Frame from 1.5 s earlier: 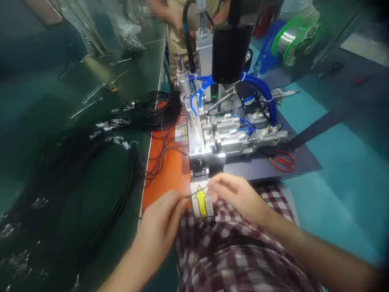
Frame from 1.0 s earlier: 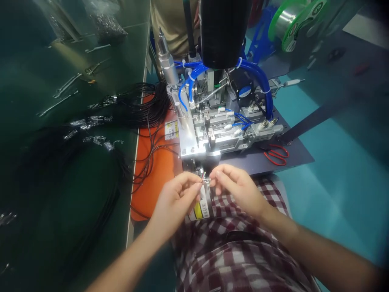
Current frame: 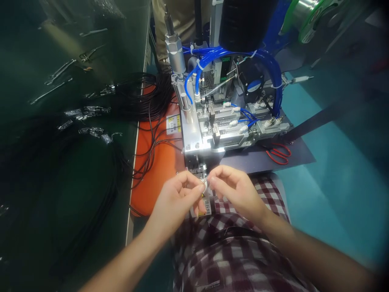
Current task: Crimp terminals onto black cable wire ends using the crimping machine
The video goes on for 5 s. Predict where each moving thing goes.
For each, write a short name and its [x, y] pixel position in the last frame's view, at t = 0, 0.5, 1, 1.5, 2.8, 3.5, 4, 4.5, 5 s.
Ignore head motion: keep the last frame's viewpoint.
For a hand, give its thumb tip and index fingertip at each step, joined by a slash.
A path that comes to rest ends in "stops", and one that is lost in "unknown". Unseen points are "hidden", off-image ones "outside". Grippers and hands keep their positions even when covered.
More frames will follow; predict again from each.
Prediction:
left hand: [207, 184]/[202, 191] [203, 180]/[208, 187] [207, 184]/[209, 188] [204, 182]/[199, 191] [205, 181]/[202, 190] [205, 183]/[204, 191] [207, 184]/[206, 191] [210, 189]/[205, 197] [212, 190]/[204, 199]
right hand: [208, 180]/[211, 185] [212, 179]/[214, 187] [216, 183]/[217, 190] [213, 175]/[211, 179] [212, 181]/[207, 177] [213, 188]/[212, 194] [217, 180]/[218, 185] [209, 184]/[213, 191] [207, 182]/[210, 188]

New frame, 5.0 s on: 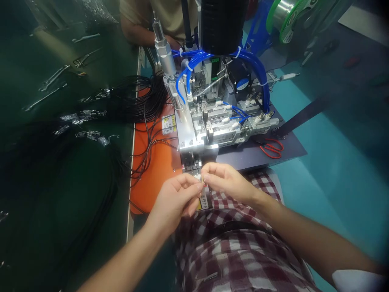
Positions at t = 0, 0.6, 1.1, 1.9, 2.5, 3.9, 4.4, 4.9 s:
black cable with stripped wire ends: [202, 182] [198, 174] [199, 177] [199, 168] [200, 164] [199, 165] [201, 167] [198, 163]
left hand: [206, 183]/[199, 192] [201, 176]/[196, 185] [202, 176]/[197, 186] [201, 167]/[197, 177] [199, 164]/[197, 172] [202, 164]/[198, 172] [201, 168]/[202, 173] [192, 165]/[199, 163]
right hand: [201, 176]/[205, 182] [198, 170]/[202, 175] [205, 176]/[204, 181] [202, 161]/[202, 165] [204, 159]/[203, 164] [204, 162]/[204, 167] [202, 164]/[206, 170] [201, 159]/[206, 165]

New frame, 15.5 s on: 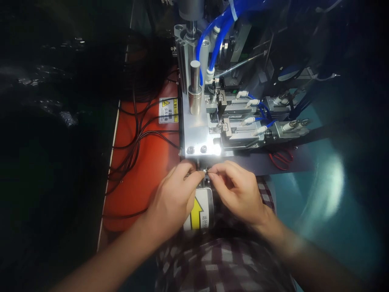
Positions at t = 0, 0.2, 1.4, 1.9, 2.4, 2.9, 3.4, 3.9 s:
right hand: [213, 174]/[210, 177] [216, 175]/[214, 177] [217, 170]/[212, 168] [212, 176]/[207, 173] [217, 174]/[214, 177] [214, 174]/[212, 176] [215, 171]/[214, 177] [213, 171]/[211, 174]

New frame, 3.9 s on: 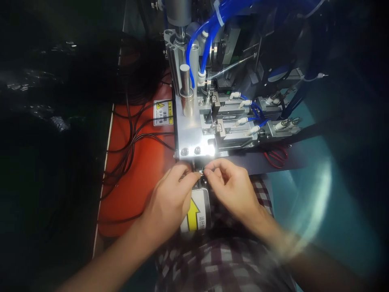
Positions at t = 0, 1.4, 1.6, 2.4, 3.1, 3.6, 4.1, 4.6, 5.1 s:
black cable with stripped wire ends: [201, 173] [200, 174] [200, 173] [202, 175] [201, 174] [201, 175] [203, 175] [179, 184] [174, 185]
left hand: [188, 181]/[200, 175] [188, 180]/[201, 178] [188, 181]/[201, 178] [186, 184]/[200, 177] [186, 181]/[196, 175] [185, 181]/[196, 177] [192, 184]/[202, 180] [157, 204]/[166, 192] [142, 202]/[167, 181]
right hand: [209, 172]/[207, 175] [208, 169]/[206, 173] [205, 171]/[205, 175] [205, 167]/[216, 184] [206, 168]/[212, 180] stops

